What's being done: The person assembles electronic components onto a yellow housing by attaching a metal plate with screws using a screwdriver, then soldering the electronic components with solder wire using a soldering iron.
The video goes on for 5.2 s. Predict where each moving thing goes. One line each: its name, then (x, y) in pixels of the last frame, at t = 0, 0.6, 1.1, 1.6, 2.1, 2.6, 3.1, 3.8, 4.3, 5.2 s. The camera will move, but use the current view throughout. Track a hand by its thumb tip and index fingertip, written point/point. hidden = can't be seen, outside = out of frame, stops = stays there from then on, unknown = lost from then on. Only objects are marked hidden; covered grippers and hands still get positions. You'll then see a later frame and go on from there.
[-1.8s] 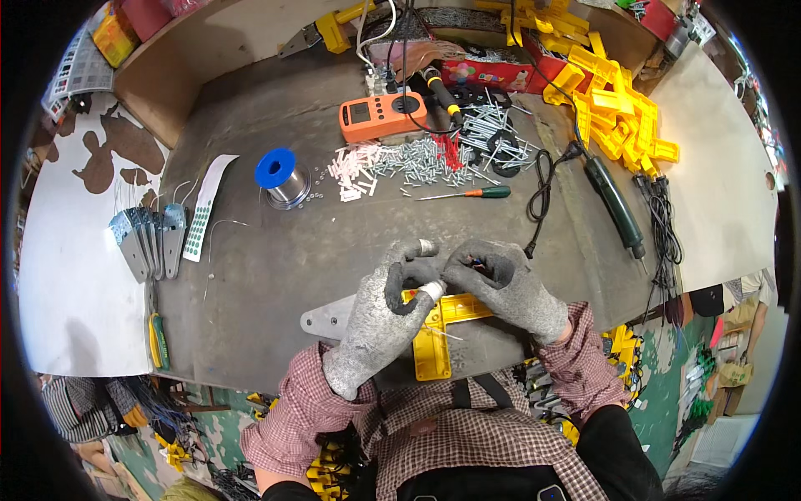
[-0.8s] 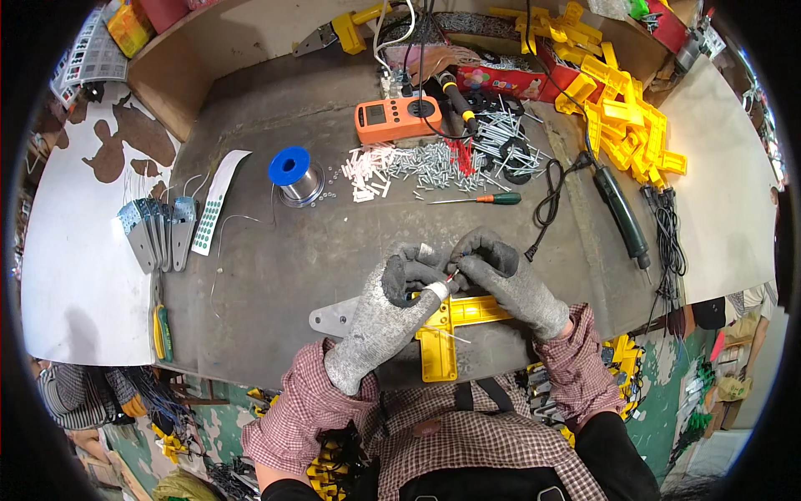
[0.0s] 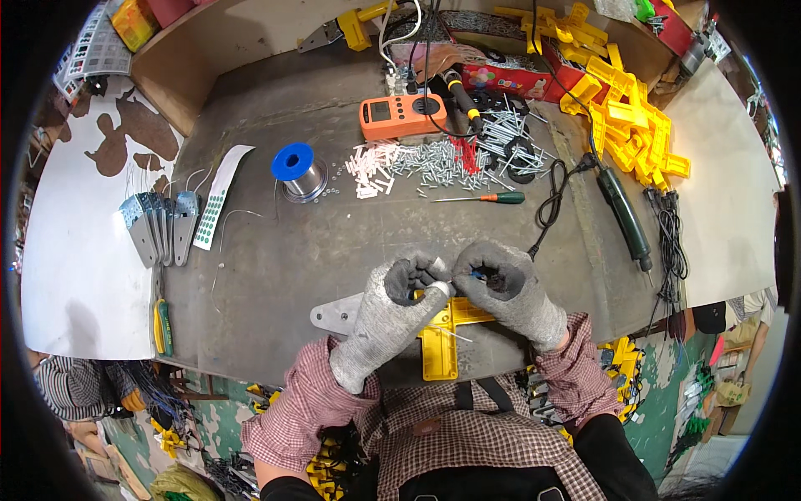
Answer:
yellow housing with metal plate: (438, 319) (434, 321) (433, 318) (431, 315) (430, 313) (467, 297) (381, 257) (460, 328) (434, 311) (445, 296)
black power cord: (549, 210) (546, 205) (535, 206) (524, 196) (529, 202) hidden hidden hidden (546, 200) (544, 198)
left hand: (442, 290)/(444, 273) (443, 290)/(431, 240) (420, 282)/(412, 213) (426, 268)/(421, 211) (447, 290)/(443, 241) (481, 257)/(485, 226) (483, 226)/(478, 208) (465, 274)/(468, 232) (391, 295)/(396, 259) (455, 332)/(462, 312)
right hand: (459, 287)/(459, 274) (439, 288)/(422, 267) (413, 279)/(415, 255) (409, 274)/(418, 253) (429, 290)/(426, 267) unknown

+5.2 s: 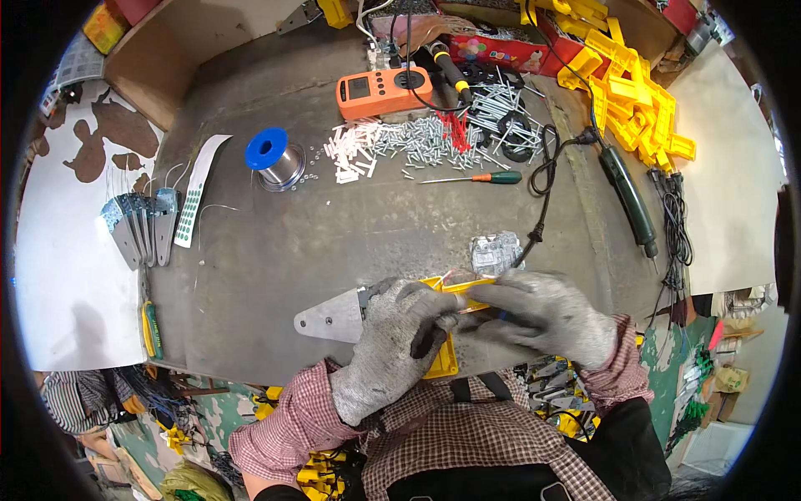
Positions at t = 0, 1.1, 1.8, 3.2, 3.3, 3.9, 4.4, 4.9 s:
yellow housing with metal plate: (436, 288) (425, 311) (432, 335) (442, 339) (442, 337) (432, 305) stops
black power cord: (543, 178) (530, 175) (527, 178) (529, 181) (530, 181) (517, 229) stops
black and yellow soldering iron: (451, 71) (451, 71) (451, 71) (451, 71) (451, 71) (452, 77) (555, 129) (516, 166)
strand of solder wire: (204, 213) (204, 213) (204, 213) (204, 213) (204, 213) (204, 213) (204, 213) (300, 237)
left hand: (446, 328)/(454, 307) (443, 309)/(443, 290) (438, 310)/(435, 281) (441, 302)/(444, 262) (438, 307)/(440, 264) (235, 294)/(248, 264) (193, 313)/(197, 293) (386, 283)/(400, 258)
right hand: (494, 323)/(477, 300) (466, 300)/(461, 286) (459, 304)/(450, 292) (460, 296)/(451, 277) (457, 295)/(454, 282) (462, 97)/(452, 64) (568, 119)/(562, 101) (533, 121)/(510, 133)

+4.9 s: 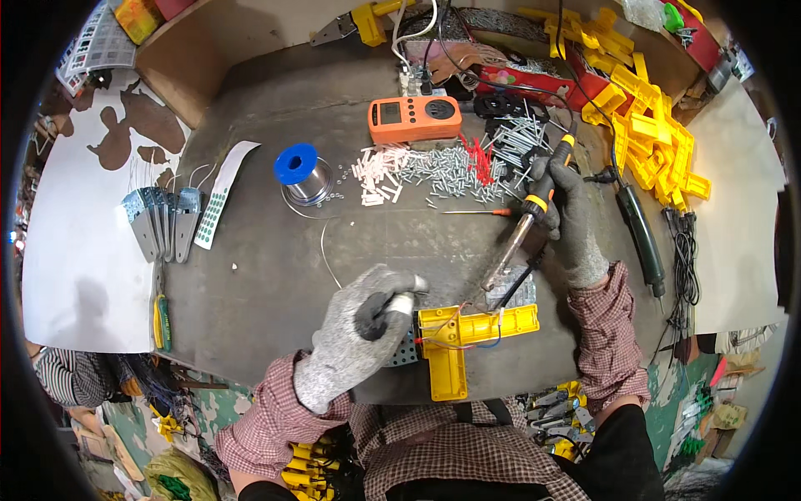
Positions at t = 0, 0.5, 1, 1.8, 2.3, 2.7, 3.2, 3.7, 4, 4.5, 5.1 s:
yellow housing with metal plate: (439, 331) (439, 331) (439, 331) (439, 331) (439, 331) (439, 331) (439, 331) (439, 331) (469, 333) (463, 334) (466, 326)
black power cord: (526, 276) (526, 276) (526, 276) (526, 276) (526, 276) (526, 276) (526, 276) (583, 192) (564, 213) stops
black and yellow soldering iron: (536, 204) (524, 205) (524, 204) (545, 220) (524, 231) (526, 232) (572, 145) (479, 101) stops
strand of solder wire: (325, 257) (340, 258) (343, 261) (344, 288) (358, 290) (357, 291) (236, 232) (289, 268) stops
left hand: (403, 308)/(419, 285) (431, 297)/(440, 283) (439, 302)/(445, 285) (437, 348)/(460, 306) (452, 352)/(474, 312) (438, 357)/(460, 317) (307, 304)/(317, 274) (495, 294)/(496, 278) (469, 322)/(470, 302) (451, 325)/(459, 298) (448, 333)/(457, 315)
right hand: (555, 161)/(533, 171) (542, 166)/(519, 177) (543, 165)/(521, 177) (558, 169)/(538, 179) (535, 182)/(516, 196) (535, 193)/(520, 192) (580, 156)/(564, 148) (510, 229)/(507, 211) (504, 315)/(498, 291) (498, 318)/(491, 302) (480, 288)/(483, 278)

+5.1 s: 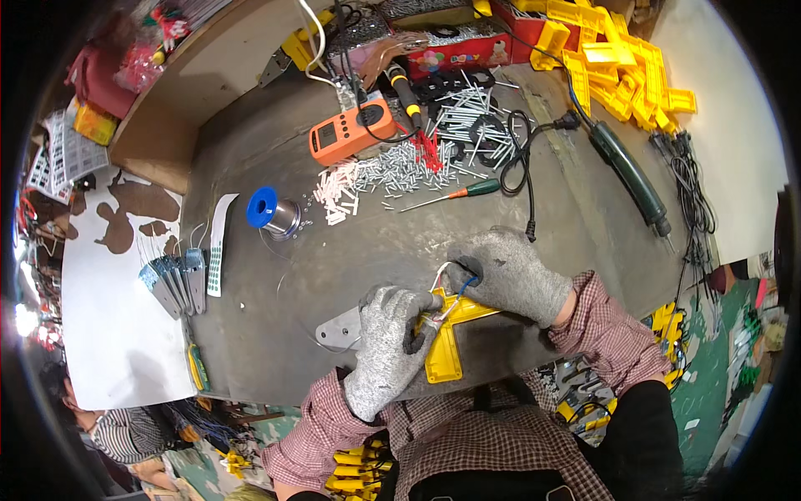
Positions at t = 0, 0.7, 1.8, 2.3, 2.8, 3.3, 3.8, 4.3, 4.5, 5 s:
yellow housing with metal plate: (446, 316) (441, 310) (431, 303) (432, 302) (437, 365) (422, 309) (440, 327) (430, 308) stops
black power cord: (516, 173) (512, 157) (512, 157) (512, 157) (512, 157) (512, 164) (527, 203) (547, 199) (536, 214) (536, 214)
green and orange screwdriver: (458, 193) (458, 193) (489, 276) (490, 284) (473, 143) (465, 155) stops
left hand: (432, 325)/(433, 307) (431, 346)/(433, 321) (445, 353)/(441, 322) (444, 352)/(440, 325) (504, 260)/(512, 184) (419, 352)/(407, 314) (456, 329)/(439, 288) (433, 352)/(446, 320) (437, 357)/(453, 326) (457, 377)/(444, 334)
right hand: (455, 275)/(458, 264) (483, 274)/(461, 214) (441, 309)/(452, 285) (444, 307)/(441, 290) (437, 308)/(415, 253) (525, 243)/(509, 225) (519, 287)/(511, 265) (519, 290)/(502, 272) (461, 322)/(433, 302) (458, 318)/(432, 303)

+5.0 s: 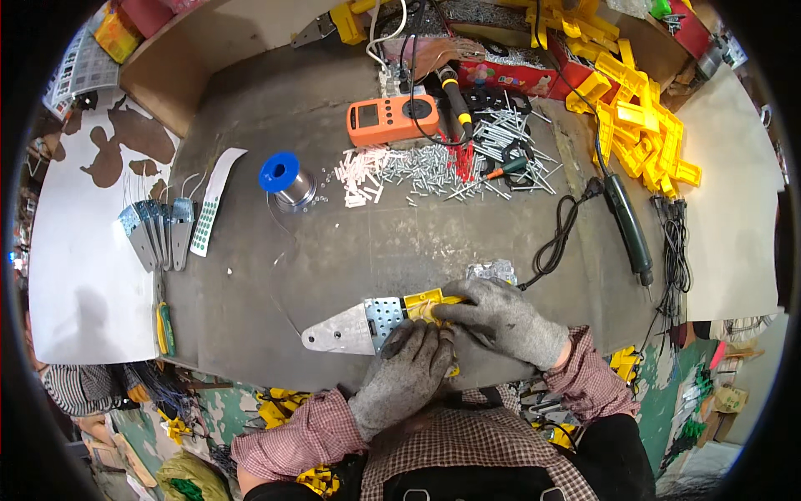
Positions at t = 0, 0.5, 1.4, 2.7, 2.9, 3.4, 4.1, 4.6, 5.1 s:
yellow housing with metal plate: (425, 312) (419, 313) (425, 311) (406, 315) (441, 347) (400, 313) stops
black power cord: (554, 244) (593, 228) (567, 255) stops
yellow housing cover: hidden hidden (618, 121) (439, 331) (445, 324) (428, 311) stops
left hand: (443, 379)/(439, 337) (445, 376)/(434, 341) (458, 375)/(441, 339) (438, 382)/(440, 327) (469, 379)/(470, 300) (426, 181)/(416, 166) (399, 193)/(403, 184) (406, 391)/(425, 372) (407, 390)/(432, 366)
right hand: (458, 324)/(439, 306) (476, 285)/(459, 264) (617, 137)/(624, 124) (456, 301)/(456, 284) (461, 279)/(470, 272) (425, 166)/(414, 154) (441, 171)/(447, 158) (460, 377)/(456, 364) (460, 378)/(464, 367)

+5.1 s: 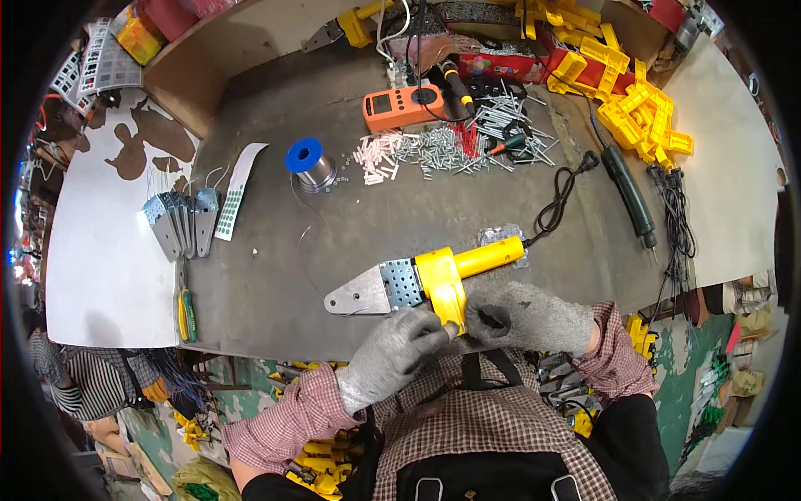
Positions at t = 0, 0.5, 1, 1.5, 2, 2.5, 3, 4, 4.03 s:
left hand: (429, 355)/(452, 328) (439, 344)/(446, 324) (437, 349)/(446, 329) (420, 331)/(441, 306) (393, 170)/(404, 159) (402, 178)/(392, 156) (365, 178)/(361, 167) (437, 185)/(443, 169) (452, 203)/(463, 185)
right hand: (480, 335)/(483, 324) (476, 341)/(472, 327) (479, 343)/(474, 331) (486, 325)/(473, 307) (437, 185)/(436, 181) (442, 177)/(440, 177) (446, 178)/(441, 173) (522, 259)/(525, 248) (517, 263)/(519, 251)

